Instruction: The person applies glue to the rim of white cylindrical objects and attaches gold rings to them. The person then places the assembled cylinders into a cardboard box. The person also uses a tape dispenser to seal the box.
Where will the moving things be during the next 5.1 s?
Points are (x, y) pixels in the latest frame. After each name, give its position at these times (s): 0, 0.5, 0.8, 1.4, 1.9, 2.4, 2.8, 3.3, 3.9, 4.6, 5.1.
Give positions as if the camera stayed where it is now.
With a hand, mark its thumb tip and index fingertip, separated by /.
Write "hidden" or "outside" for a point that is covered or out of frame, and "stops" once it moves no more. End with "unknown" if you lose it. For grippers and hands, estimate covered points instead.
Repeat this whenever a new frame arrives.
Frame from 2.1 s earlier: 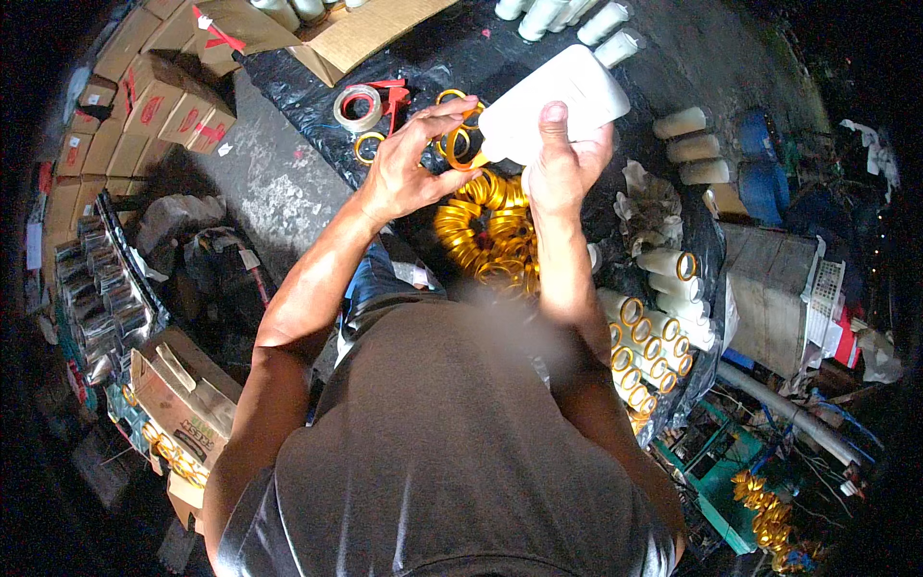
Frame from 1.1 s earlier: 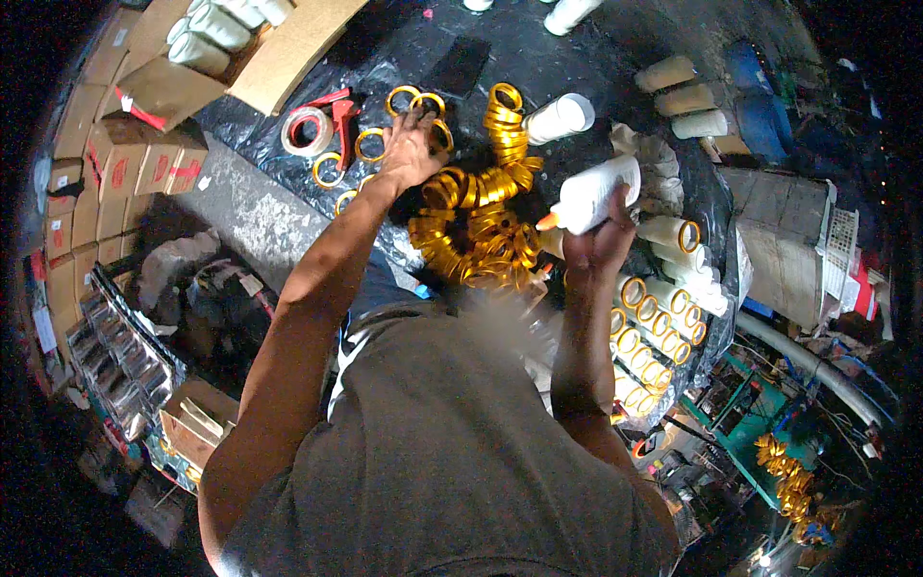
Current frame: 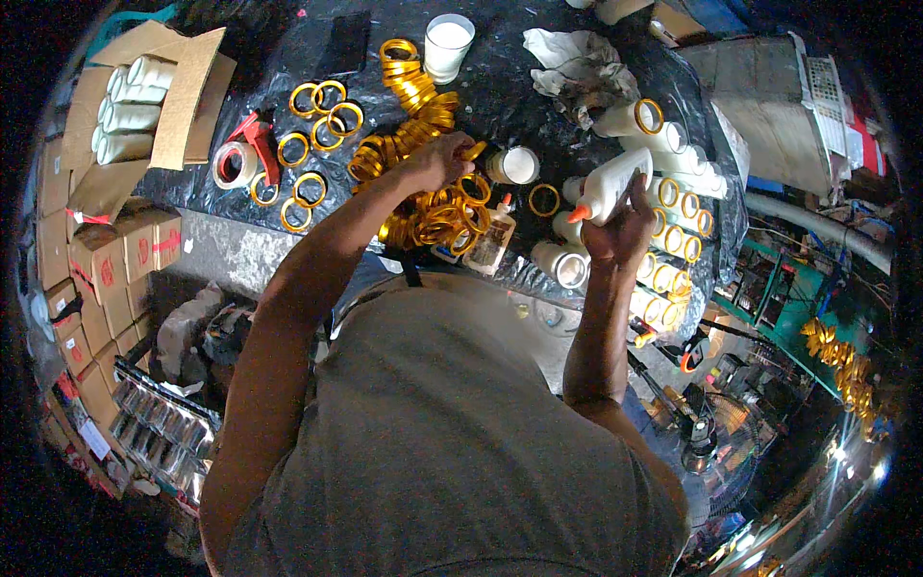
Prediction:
white glue bottle with orange tip: (611, 185) (604, 178) (598, 171) (371, 93) (338, 106) (288, 124) (299, 123) (330, 101) (382, 85) (532, 117) (601, 162)
gold ring: (473, 150) (471, 158) (429, 154) (301, 186) (295, 197) (315, 197) (310, 188) (296, 191) (309, 183) (276, 101) (276, 97)
left hand: (471, 170)/(467, 158) (471, 180)/(473, 164) (424, 180)/(426, 172) (264, 206)/(287, 200) (278, 222)/(286, 210) (282, 210)/(304, 173) (341, 215)/(279, 166) (321, 208)/(263, 169) (331, 200)/(275, 156) (303, 114)/(267, 112) (442, 182)/(443, 169)
right hand: (641, 177)/(619, 160) (634, 169)/(612, 153) (627, 163)/(610, 145) (368, 81)/(374, 46) (332, 91)/(342, 51) (268, 157)/(299, 90) (288, 124)/(310, 69) (311, 118)/(342, 59) (370, 89)/(398, 55) (547, 101)/(532, 95) (629, 158)/(603, 145)

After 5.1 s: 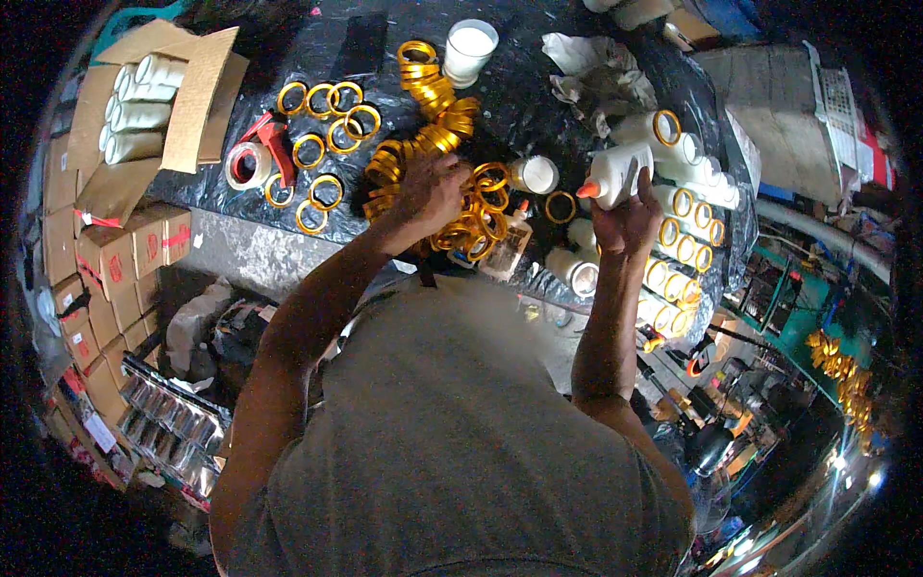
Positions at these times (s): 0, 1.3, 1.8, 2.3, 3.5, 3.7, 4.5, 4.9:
white glue bottle with orange tip: (619, 173) (574, 160) (604, 99) (450, 44) outside outside (453, 153) (374, 156)
gold ring: hidden hidden hidden (366, 260) (349, 265) (342, 272) (340, 248) (332, 255)
left hand: (460, 189)/(461, 176) (454, 281)/(456, 276) (443, 265)/(451, 237) (363, 271)/(355, 227) (352, 276)/(336, 236) (348, 279)/(333, 241) (342, 251)/(332, 218) (343, 280)/(321, 216)
right hand: (647, 171)/(621, 155) (598, 149)/(581, 134) (633, 85)/(613, 68) (473, 14)/(440, 10) outside outside (457, 133)/(439, 127) (375, 164)/(373, 116)

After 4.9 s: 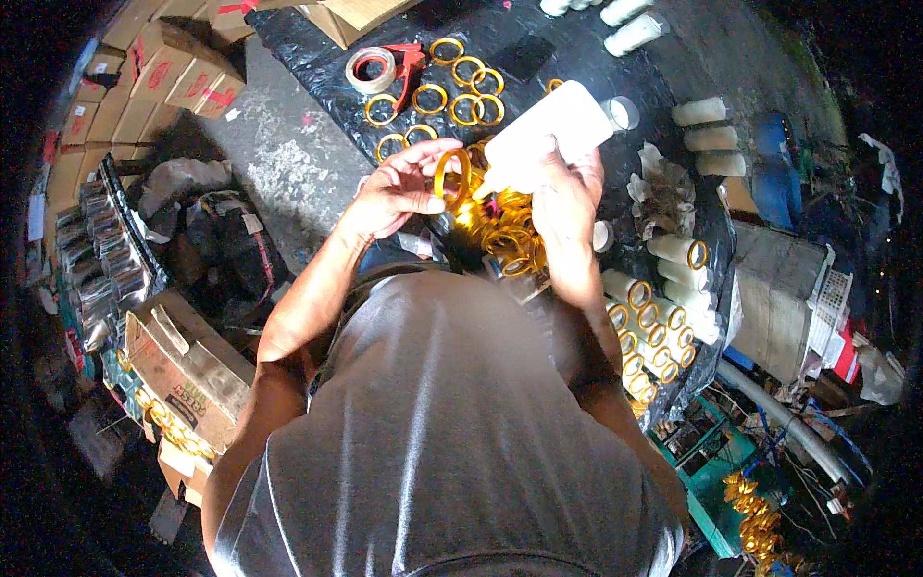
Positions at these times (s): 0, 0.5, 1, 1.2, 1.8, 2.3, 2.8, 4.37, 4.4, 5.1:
white glue bottle with orange tip: (547, 136) (537, 132) (530, 122) (543, 111) (540, 131) (602, 179) (638, 232) (649, 230) (647, 222) (606, 161)
gold ring: (453, 179) (464, 172) (478, 174) (478, 174) (465, 167) (431, 148) (445, 123) stops
gold ring: hidden hidden hidden hidden hidden hidden hidden (540, 198) (533, 194) (519, 185)
left hand: (443, 206)/(459, 145) (460, 195)/(473, 137) (456, 160)/(480, 152) (454, 172)/(472, 148) (449, 193)/(472, 130) (439, 167)/(433, 128) (450, 168)/(445, 142) (520, 209)/(523, 200) (515, 204)/(518, 197) (513, 214)/(526, 144)
right hand: (550, 140)/(562, 112) (523, 136)/(555, 111) (496, 133)/(542, 109) (529, 112)/(560, 97) (535, 135)/(555, 110) (627, 177)/(607, 161) (656, 233)/(639, 222) (669, 237)/(674, 219) (664, 226)/(669, 207) (597, 164)/(627, 146)

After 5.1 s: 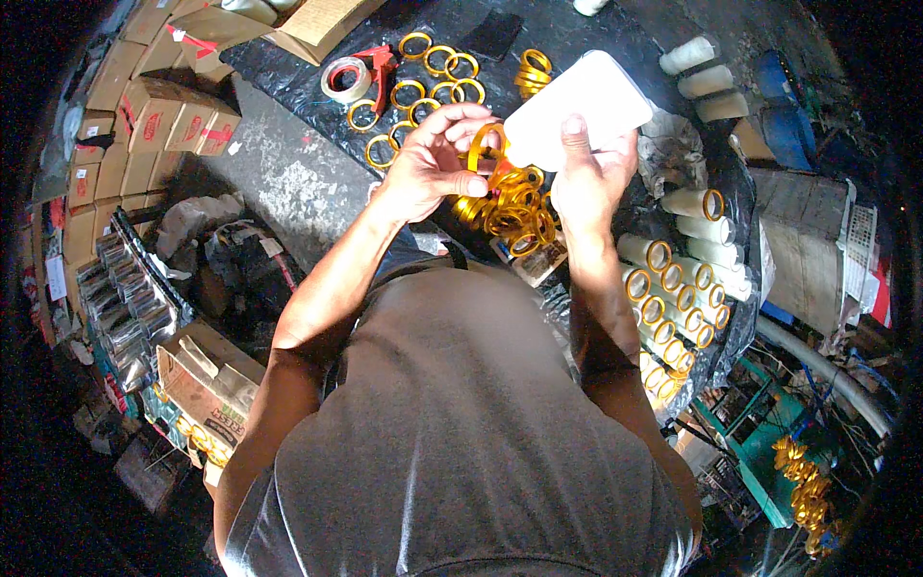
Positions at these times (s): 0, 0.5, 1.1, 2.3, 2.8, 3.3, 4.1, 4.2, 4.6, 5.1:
white glue bottle with orange tip: (577, 113) (571, 114) (535, 87) (579, 157) (596, 180) (675, 243) (671, 236) (668, 235) (644, 199) (641, 203)
gold ring: (489, 156) (508, 159) (465, 138) (398, 162) (421, 147) stops
gold ring: hidden hidden hidden hidden hidden hidden (542, 207) (493, 216) hidden hidden
left hand: (486, 186)/(487, 114) (486, 128)/(510, 133) (414, 141)/(470, 90) (418, 173)/(388, 148) (430, 185)/(419, 167) (539, 227)/(548, 224) (519, 211)/(545, 186) (471, 223)/(496, 197) (439, 276)/(449, 260) (387, 176)/(387, 173)
right hand: (567, 117)/(597, 93) (542, 128)/(584, 103) (545, 85)/(555, 62) (606, 152)/(585, 135) (624, 171)/(596, 163) (699, 242)/(686, 224) (690, 236)/(677, 220) (690, 234)/(676, 217) (668, 193)/(655, 179) (660, 196)/(649, 182)

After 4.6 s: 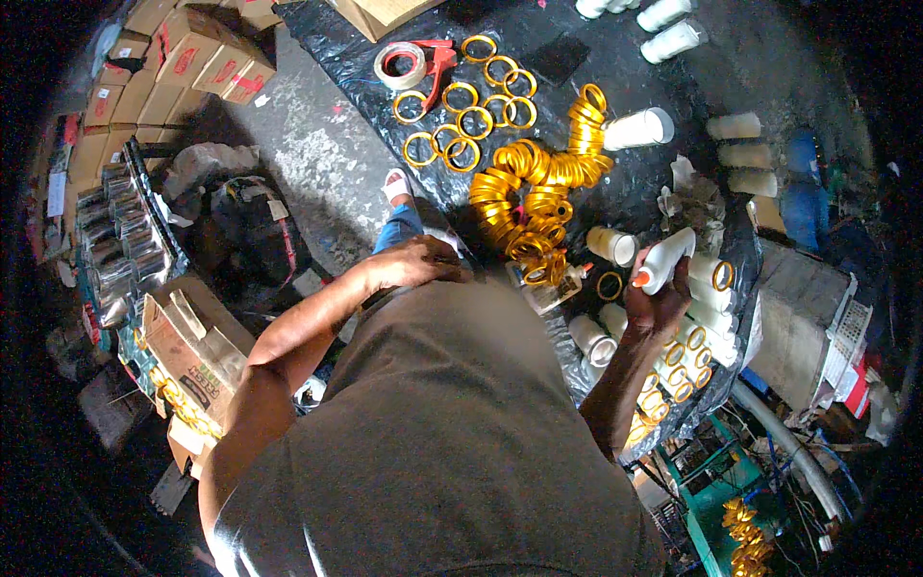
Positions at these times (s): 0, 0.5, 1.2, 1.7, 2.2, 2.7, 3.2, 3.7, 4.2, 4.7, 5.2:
white glue bottle with orange tip: (663, 260) (661, 264) (660, 265) (636, 171) (615, 162) (615, 149) (621, 132) (637, 146) (643, 145) (666, 162) (667, 127)
gold ring: hidden hidden (490, 149) (529, 179) (529, 176) (538, 180) (525, 168) (536, 156) (549, 163) (556, 157) (570, 178)
left hand: (455, 289)/(467, 274) (422, 175)/(422, 171) (483, 141)/(501, 124) (500, 183)/(532, 134) (514, 178)/(537, 134) (508, 153)/(542, 145) (530, 212)/(523, 112) (525, 194)/(525, 103) (537, 197)/(551, 123) (543, 197)/(544, 107) (542, 197)/(559, 116)
right hand: (687, 260)/(678, 244) (680, 263)/(673, 247) (674, 265)/(670, 250) (647, 176)/(664, 151) (600, 165)/(639, 150) (587, 153)/(637, 138) (624, 136)/(647, 109) (634, 146)/(660, 125) (627, 145)/(668, 130) (672, 161)/(693, 145) (680, 130)/(693, 110)

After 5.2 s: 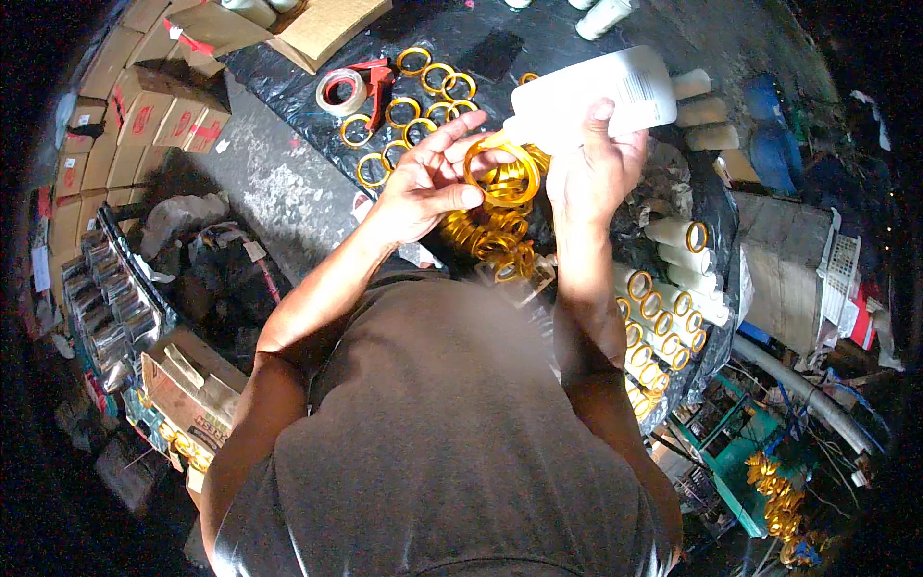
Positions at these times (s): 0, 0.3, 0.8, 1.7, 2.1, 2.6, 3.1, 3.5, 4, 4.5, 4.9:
white glue bottle with orange tip: (591, 100) (581, 98) (590, 113) (654, 251) (651, 281) (650, 283) (648, 291) (646, 291) (653, 297) (654, 295) (671, 257)
gold ring: (502, 173) (499, 167) (456, 154) (411, 91) stops
gold ring: hidden hidden hidden hidden (519, 262) (508, 263) (512, 259) hidden hidden hidden (532, 197)
left hand: (480, 197)/(485, 114) (482, 193)/(485, 116) (456, 174)/(446, 125) (486, 185)/(490, 161) (514, 267)/(526, 260) (496, 272)/(504, 263) (502, 276)/(510, 263) (498, 271)/(507, 264) (508, 280)/(511, 270) (529, 275)/(528, 259) (513, 207)/(544, 151)
right hand: (603, 99)/(617, 76) (582, 97)/(613, 77) (617, 108)/(601, 91) (673, 256)/(661, 239) (668, 283)/(656, 266) (665, 284)/(655, 268) (663, 291)/(654, 276) (664, 294)/(655, 278) (669, 298)/(662, 283) (670, 296)/(662, 281) (677, 264)/(688, 245)

